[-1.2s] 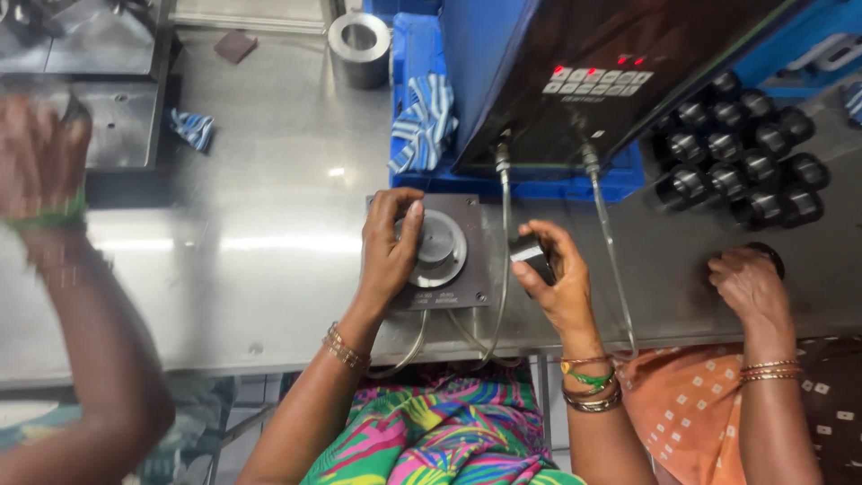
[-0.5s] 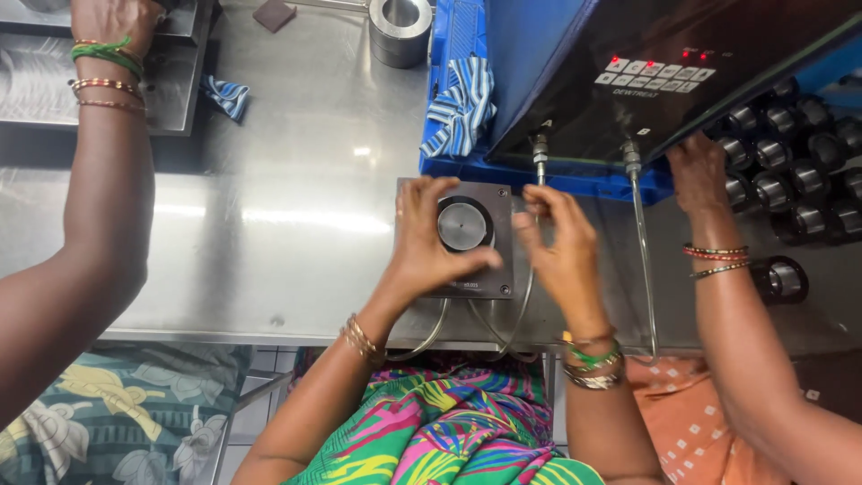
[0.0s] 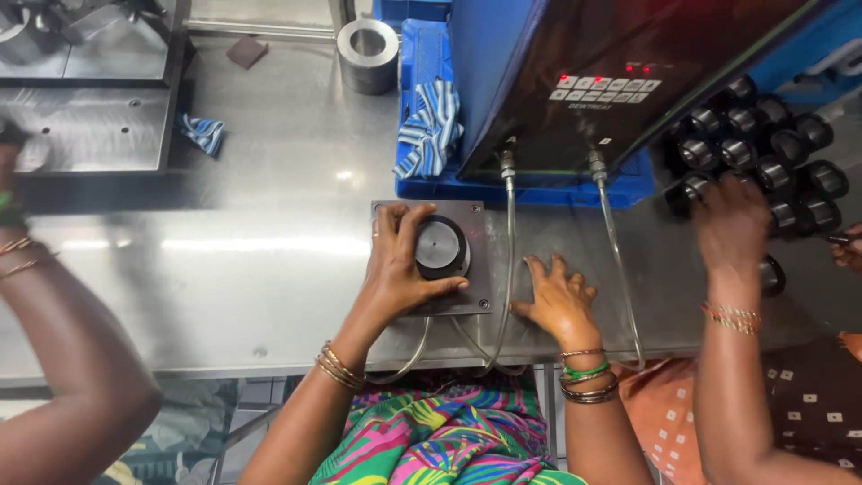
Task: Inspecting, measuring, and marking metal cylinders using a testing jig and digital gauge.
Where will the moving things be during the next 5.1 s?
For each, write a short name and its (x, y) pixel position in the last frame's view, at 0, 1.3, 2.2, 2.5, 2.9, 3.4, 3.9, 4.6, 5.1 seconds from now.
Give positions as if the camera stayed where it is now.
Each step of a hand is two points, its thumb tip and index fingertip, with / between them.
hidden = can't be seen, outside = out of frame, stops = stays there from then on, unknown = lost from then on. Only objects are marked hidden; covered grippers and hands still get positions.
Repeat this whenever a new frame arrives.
black metal cylinder ring: (439, 247) (332, 224) (193, 261) (193, 261) hidden hidden hidden hidden hidden
black metal cylinder ring: (766, 276) (766, 276) (766, 276) (766, 276) (620, 250) (556, 263) (359, 256) (437, 249) (459, 240)
left hand: (460, 285)/(432, 208) (368, 243)/(326, 202) (441, 232)/(431, 213) (433, 227)/(425, 213) (434, 224)/(426, 211) (414, 213)/(421, 203) (368, 216)/(397, 196) (465, 295)/(441, 215) (456, 287)/(437, 207)
right hand: (511, 307)/(530, 256) (511, 309)/(531, 260) (516, 306)/(536, 264) (512, 303)/(533, 260) (550, 267)/(593, 234) (534, 282)/(565, 237) (406, 277)/(424, 201) (518, 318)/(539, 268) (707, 248)/(700, 243)

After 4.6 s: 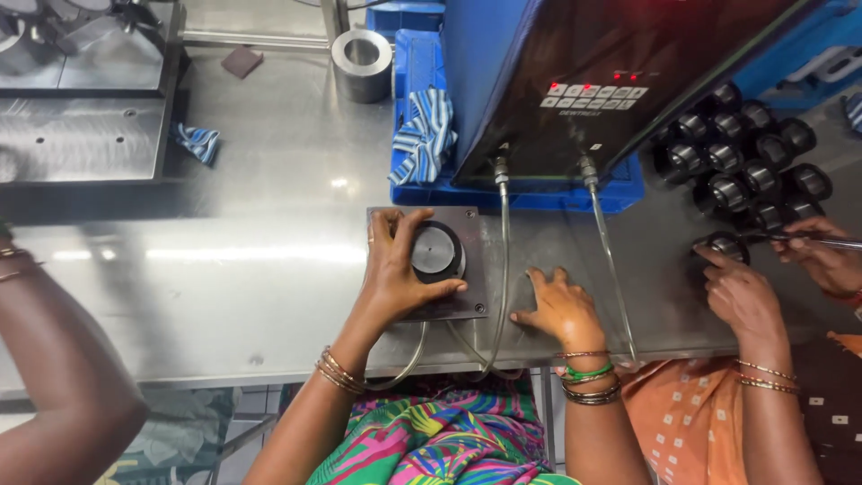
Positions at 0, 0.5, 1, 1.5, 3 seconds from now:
black metal cylinder ring: (435, 251) (459, 241) (467, 234) (276, 263) (106, 232)
left hand: (462, 296)/(436, 217) (453, 289)/(433, 210) (462, 271)/(446, 209) (303, 267)/(265, 245) (406, 206)/(415, 205)
right hand: (515, 318)/(534, 268) (699, 245)/(692, 241) (693, 277)/(691, 271) (519, 306)/(538, 265) (517, 308)/(536, 269)

